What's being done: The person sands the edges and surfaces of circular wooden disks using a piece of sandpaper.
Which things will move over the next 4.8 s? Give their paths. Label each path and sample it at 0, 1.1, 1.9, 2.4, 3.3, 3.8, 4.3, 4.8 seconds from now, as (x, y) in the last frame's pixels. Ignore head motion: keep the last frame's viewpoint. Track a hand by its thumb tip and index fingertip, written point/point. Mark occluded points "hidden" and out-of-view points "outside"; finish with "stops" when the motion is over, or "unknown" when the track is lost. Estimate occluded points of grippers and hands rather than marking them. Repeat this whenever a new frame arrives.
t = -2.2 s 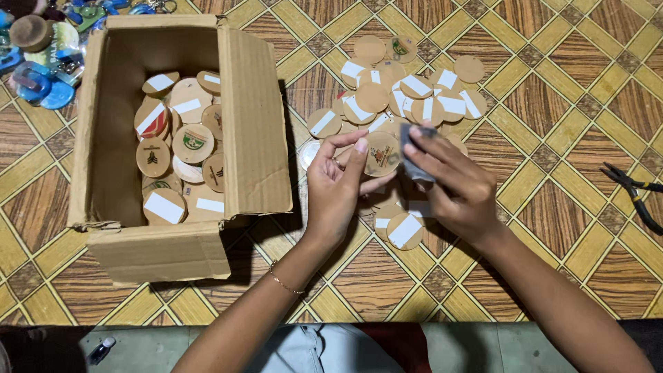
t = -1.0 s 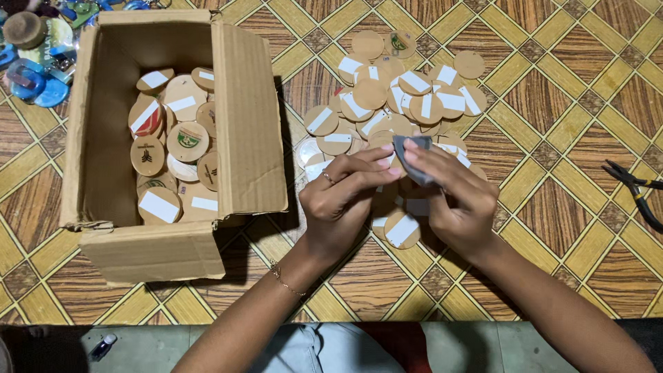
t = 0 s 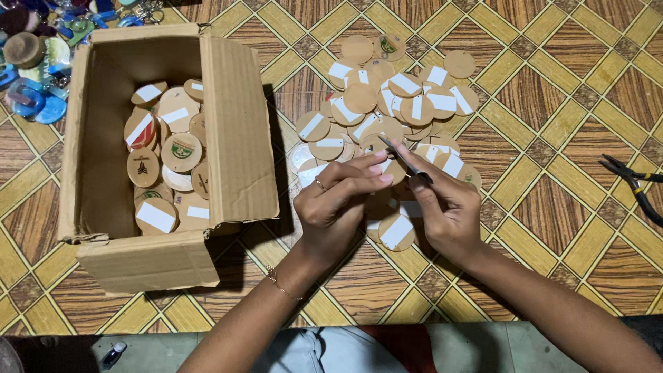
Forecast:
round tan disk with dark logo: (392, 170) (399, 176) (402, 178) (395, 174) (402, 178) (396, 176) (398, 176) (363, 145)
gray piece of sandpaper: (406, 161) (408, 159) (406, 160) (404, 162) (399, 163) (399, 163) (408, 159) (433, 143)
left hand: (381, 175)/(392, 182) (397, 188)/(401, 189) (396, 188)/(401, 191) (389, 177)/(395, 186) (394, 181)/(397, 189) (387, 175)/(388, 185) (382, 177)/(383, 187) (357, 146)/(357, 134)
right hand: (414, 178)/(401, 148) (424, 169)/(406, 148) (421, 167)/(400, 148) (419, 171)/(398, 155) (419, 171)/(395, 158) (420, 171)/(397, 153) (425, 167)/(402, 151) (435, 156)/(431, 128)

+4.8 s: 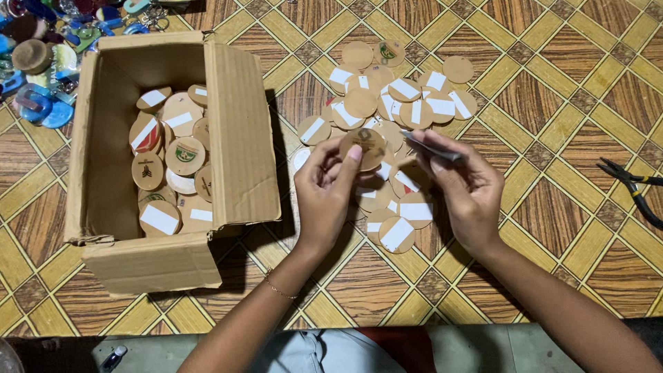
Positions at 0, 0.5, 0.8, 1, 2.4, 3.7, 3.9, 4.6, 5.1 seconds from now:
round tan disk with dark logo: (363, 149) (374, 160) (374, 179) (382, 183) (378, 186) hidden hidden (376, 179) (387, 179)
gray piece of sandpaper: (432, 147) (392, 192) (397, 190) (410, 171) (402, 175) (388, 176) (397, 168) (399, 162) (397, 154)
left hand: (357, 150)/(357, 138) (366, 157)/(376, 152) (372, 168)/(383, 167) (379, 170)/(392, 173) (375, 164)/(384, 162) (387, 184)/(395, 191) (388, 182)/(393, 186) (383, 181)/(394, 171) (384, 185)/(398, 167)
right hand: (434, 160)/(430, 132) (406, 204)/(376, 199) (412, 206)/(382, 193) (426, 193)/(393, 173) (416, 188)/(387, 177) (389, 196)/(371, 174) (391, 194)/(377, 172) (397, 185)/(384, 165) (416, 176)/(387, 153)

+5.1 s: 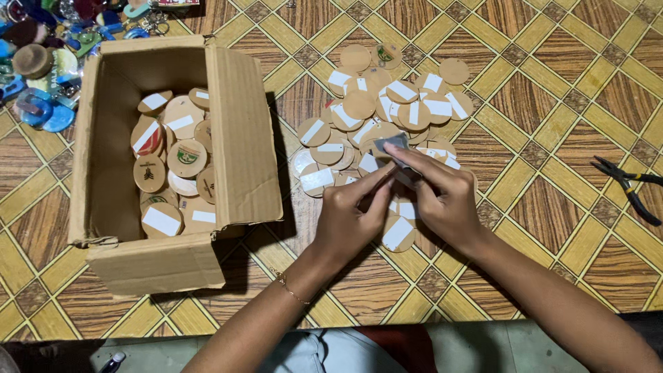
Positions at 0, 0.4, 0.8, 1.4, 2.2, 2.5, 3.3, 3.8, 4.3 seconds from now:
round tan disk with dark logo: (387, 178) (385, 167) (370, 165) (386, 176) (390, 183) (387, 184) (393, 191) (388, 183) (394, 194)
gray piece of sandpaper: (397, 153) (422, 165) (426, 166) (422, 174) (420, 185) stops
left hand: (385, 184)/(398, 166) (389, 173)/(379, 166) (379, 165)/(377, 156) (398, 178)/(388, 155) (406, 189)/(398, 176) (404, 190)/(396, 177) (407, 194)/(400, 180) (405, 191)/(397, 178) (405, 199)/(399, 184)
right hand: (416, 175)/(387, 152) (412, 168)/(408, 162) (432, 165)/(429, 157) (423, 163)/(414, 164) (423, 171)/(420, 194) (422, 170)/(423, 196) stops

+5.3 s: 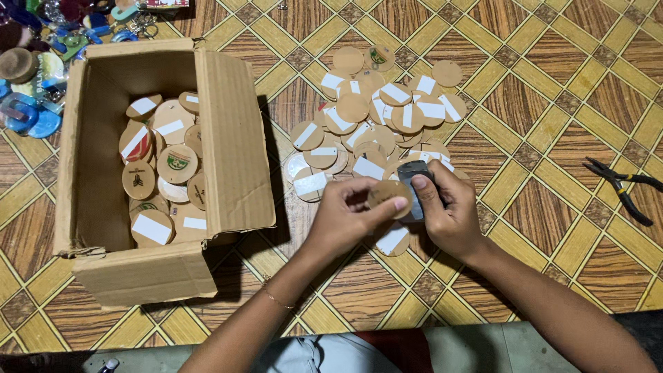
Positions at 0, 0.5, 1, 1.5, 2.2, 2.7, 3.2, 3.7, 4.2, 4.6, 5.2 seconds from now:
round tan disk with dark logo: (390, 199) (384, 189) (386, 198) (390, 197) (387, 199) (369, 177) (357, 167) (367, 174) (381, 180) (387, 186) (379, 184)
gray piece of sandpaper: (414, 189) (416, 189) (414, 191) (415, 189) (412, 190) (421, 182) (422, 185) (422, 188) (412, 202) (412, 175) (387, 191)
left hand: (403, 203)/(398, 192) (399, 195)/(390, 184) (402, 202)/(395, 193) (404, 204)/(398, 194) (402, 202)/(394, 197) (375, 171)/(379, 173) (355, 156)/(360, 178) (365, 164)/(373, 168) (379, 171)/(387, 175) (388, 184)/(389, 183) (384, 192)/(391, 174)

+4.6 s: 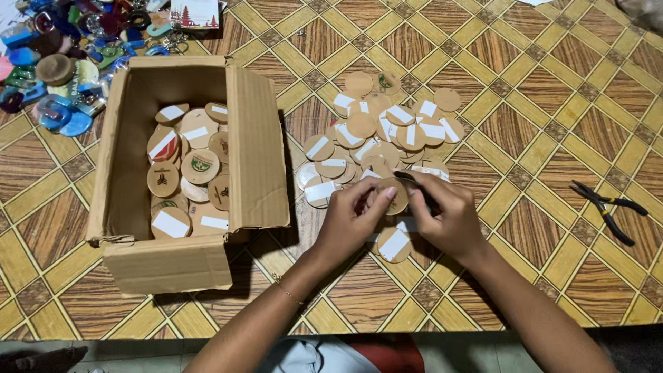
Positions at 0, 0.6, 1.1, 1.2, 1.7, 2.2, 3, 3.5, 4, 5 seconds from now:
round tan disk with dark logo: (390, 196) (383, 193) (383, 189) (383, 188) (393, 181) stops
gray piece of sandpaper: (412, 186) (390, 200) (390, 198) (390, 197) (406, 183) (399, 189) (403, 191) (406, 182) (391, 202) (417, 208)
left hand: (390, 194)/(391, 193) (388, 200)/(394, 184) (384, 201)/(392, 183) (382, 201)/(391, 180) (388, 198)/(394, 180) (382, 202)/(389, 184) (389, 200)/(401, 185) (382, 192)/(396, 179) (377, 189)/(391, 180) (383, 192)/(397, 180)
right hand: (413, 186)/(400, 179) (399, 204)/(387, 181) (397, 212)/(382, 190) (395, 213)/(377, 192) (417, 182)/(401, 160) (409, 199)/(391, 187) (413, 203)/(394, 191) (416, 194)/(400, 183) (399, 209)/(383, 193) (419, 197)/(411, 183)

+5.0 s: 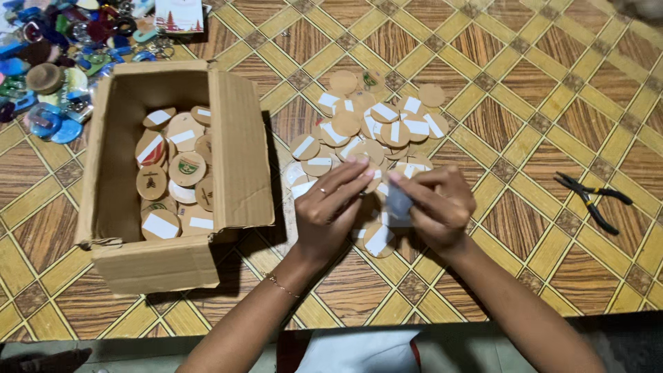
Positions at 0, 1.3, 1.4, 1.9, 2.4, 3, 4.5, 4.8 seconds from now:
round tan disk with dark logo: (370, 176) hidden hidden hidden (354, 170) (354, 178) (362, 189) (358, 189)
gray piece of sandpaper: (400, 199) (388, 191) (377, 202) (373, 203) (405, 175) (381, 192) (387, 196) (378, 207)
left hand: (365, 184)/(377, 172) (374, 193)/(376, 179) (374, 196)/(376, 184) (372, 194)/(375, 182) (342, 162)/(347, 149) (344, 161)/(349, 154) (360, 169)/(368, 161) (357, 167)/(366, 160)
right hand: (403, 188)/(394, 175) (398, 189)/(378, 174) (393, 199)/(375, 186) (397, 197)/(373, 185) (406, 173)/(396, 162) (379, 196)/(371, 179) (393, 201)/(374, 187) (393, 209)/(368, 195)

